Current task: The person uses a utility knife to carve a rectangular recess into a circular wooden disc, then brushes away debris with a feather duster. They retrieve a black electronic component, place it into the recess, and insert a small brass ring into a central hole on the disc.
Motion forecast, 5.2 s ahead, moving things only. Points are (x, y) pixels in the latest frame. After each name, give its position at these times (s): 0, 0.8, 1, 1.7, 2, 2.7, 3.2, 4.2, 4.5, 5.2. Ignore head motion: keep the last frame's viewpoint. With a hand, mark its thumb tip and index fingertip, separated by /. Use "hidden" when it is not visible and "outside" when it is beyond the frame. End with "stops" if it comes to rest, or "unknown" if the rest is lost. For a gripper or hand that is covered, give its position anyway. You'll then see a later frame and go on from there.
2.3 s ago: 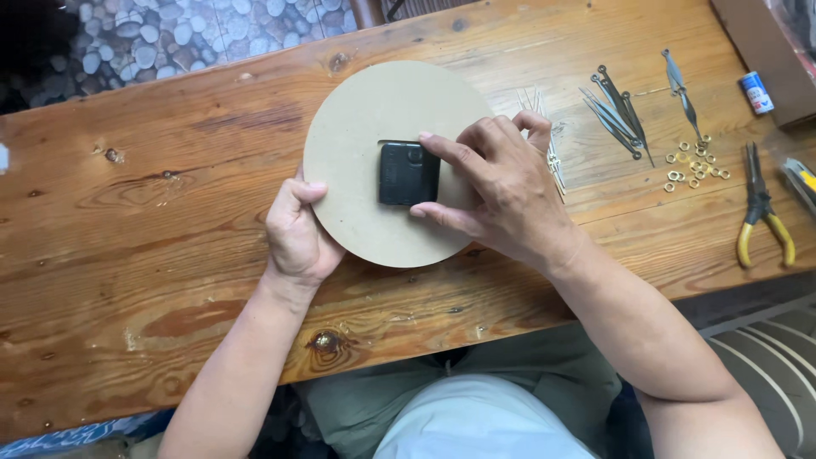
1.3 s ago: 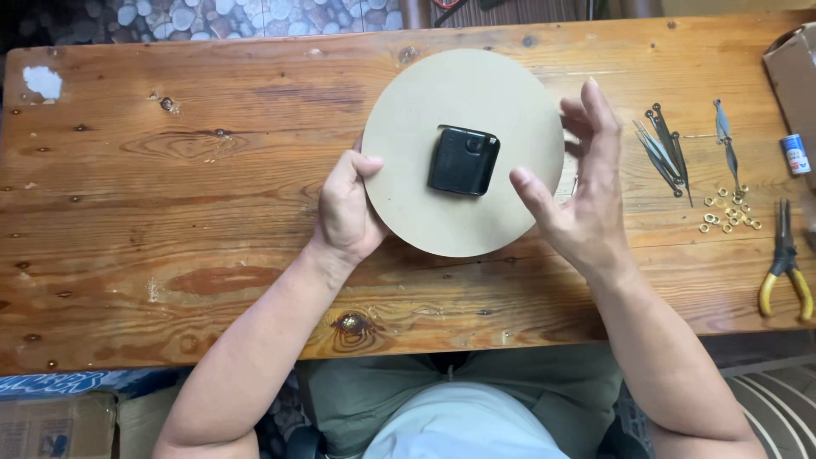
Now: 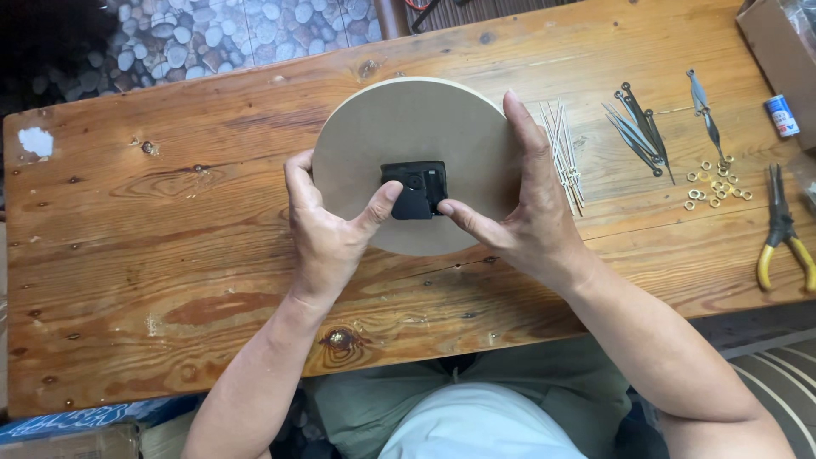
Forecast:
round wooden disc: (418, 167) (417, 169) (417, 170) (422, 169) (426, 172) (425, 173) (425, 169) (432, 192) (442, 229) (444, 228)
black square clock mechanism: (414, 189) (415, 192) (417, 193) (421, 192) (426, 196) (424, 197) (424, 191) (430, 208) hidden hidden
left hand: (395, 189)/(330, 157) (399, 191)/(331, 163) (400, 191)/(333, 162) (402, 194)/(334, 164) (409, 203)/(333, 170) (408, 204)/(329, 165) (415, 205)/(333, 160) (420, 210)/(331, 198) (385, 222)/(328, 230) (387, 227)/(332, 226)
right hand: (446, 209)/(514, 102) (449, 211)/(512, 104) (449, 213)/(513, 105) (453, 208)/(512, 105) (463, 194)/(513, 108) (461, 196)/(515, 134) (458, 203)/(509, 115) (464, 195)/(525, 173) (505, 218)/(550, 225) (513, 231)/(545, 232)

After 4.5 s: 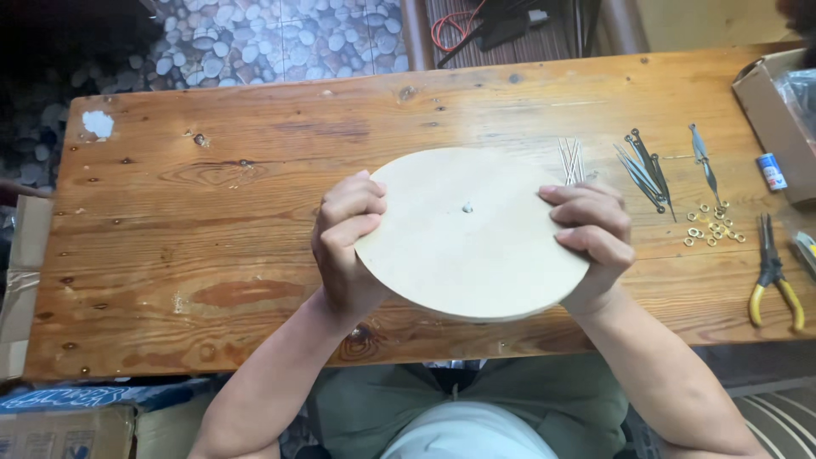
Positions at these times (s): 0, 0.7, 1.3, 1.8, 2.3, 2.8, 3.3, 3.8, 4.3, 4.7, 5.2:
round wooden disc: (471, 233) (473, 232) (452, 245) (454, 260) stops
left hand: (421, 222)/(373, 221) (424, 225)/(377, 219) (408, 242)/(382, 252) (418, 266)/(420, 259) (425, 275)/(427, 263) (383, 320)/(423, 264) (457, 285)/(448, 250) (457, 286)/(447, 252) (455, 285)/(446, 253) (451, 286)/(450, 251) (464, 294)/(448, 252)
right hand: (526, 230)/(567, 240) (534, 242)/(561, 246) (506, 244)/(516, 252) (500, 260)/(495, 257) (493, 345)/(483, 263) (489, 340)/(482, 266) (477, 296)/(470, 261) (477, 296)/(470, 263) (476, 296)/(469, 261) stops

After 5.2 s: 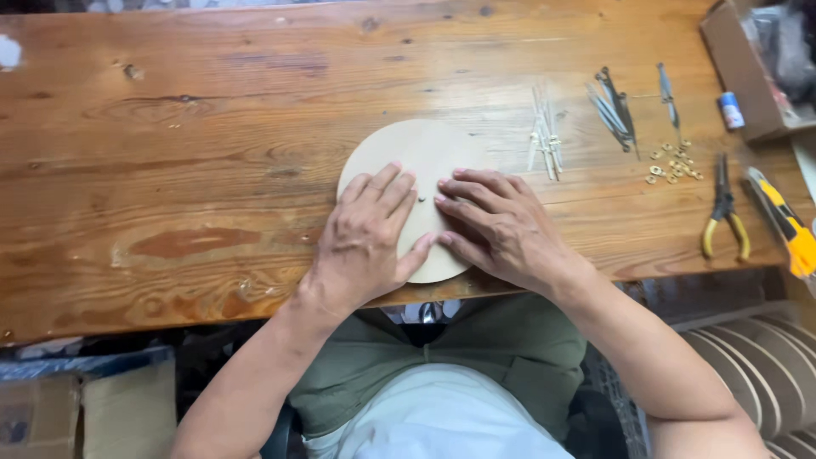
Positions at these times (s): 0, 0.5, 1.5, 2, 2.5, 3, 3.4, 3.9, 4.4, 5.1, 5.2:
small brass ring: hidden hidden hidden hidden hidden hidden hidden (667, 151) (453, 206) (425, 204) (426, 202)
left hand: (432, 237)/(415, 195) (435, 241)/(415, 197) (440, 238)/(429, 193) (442, 240)/(431, 188) (442, 241)/(433, 188) (437, 241)/(429, 196) (439, 242)/(432, 193) (439, 241)/(430, 192) (439, 242)/(427, 182) stops
right hand: (443, 239)/(432, 204) (447, 235)/(434, 206) (669, 166)/(679, 167) (667, 163)/(682, 162) (674, 161)/(682, 158) (674, 171)/(677, 170) (664, 163)/(671, 160) (673, 155)/(687, 155) (457, 209)/(450, 194) (436, 195)/(437, 186) (437, 202)/(437, 190)

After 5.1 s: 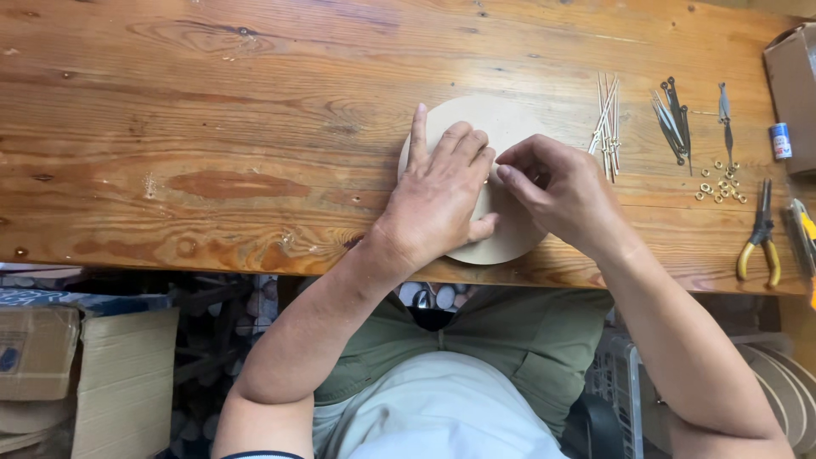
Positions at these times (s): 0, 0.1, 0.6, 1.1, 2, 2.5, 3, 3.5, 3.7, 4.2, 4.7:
left hand: (492, 221)/(487, 157) (492, 221)/(488, 157) (490, 223)/(486, 163) (479, 234)/(440, 143) (489, 231)/(472, 164) (493, 228)/(481, 182) (490, 228)/(483, 180) (499, 287)/(474, 170) (497, 276)/(476, 177) stops
right hand: (501, 172)/(501, 164) (501, 179)/(501, 168) (495, 187)/(491, 172) (498, 209)/(512, 165) (495, 216)/(503, 181) (495, 216)/(498, 181) (495, 214)/(498, 183) (495, 213)/(511, 175) (490, 214)/(510, 171) (722, 166)/(725, 169) (706, 175)/(716, 178)

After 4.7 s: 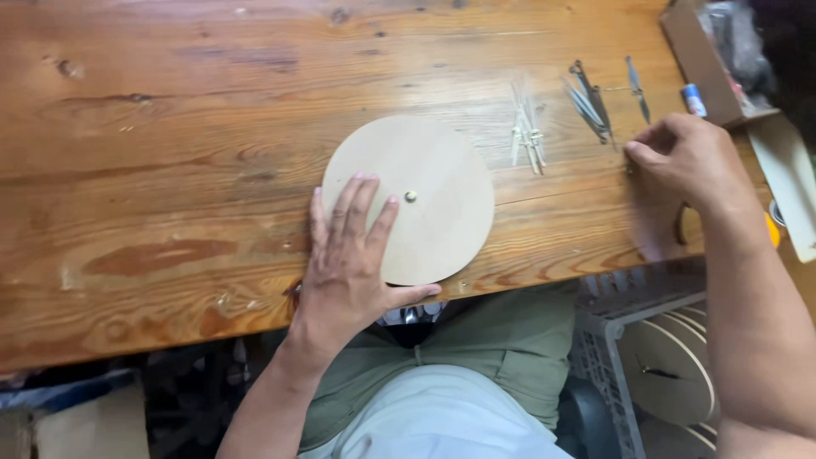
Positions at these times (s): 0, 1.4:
right hand: (630, 149)/(640, 149) (411, 204)/(410, 194)

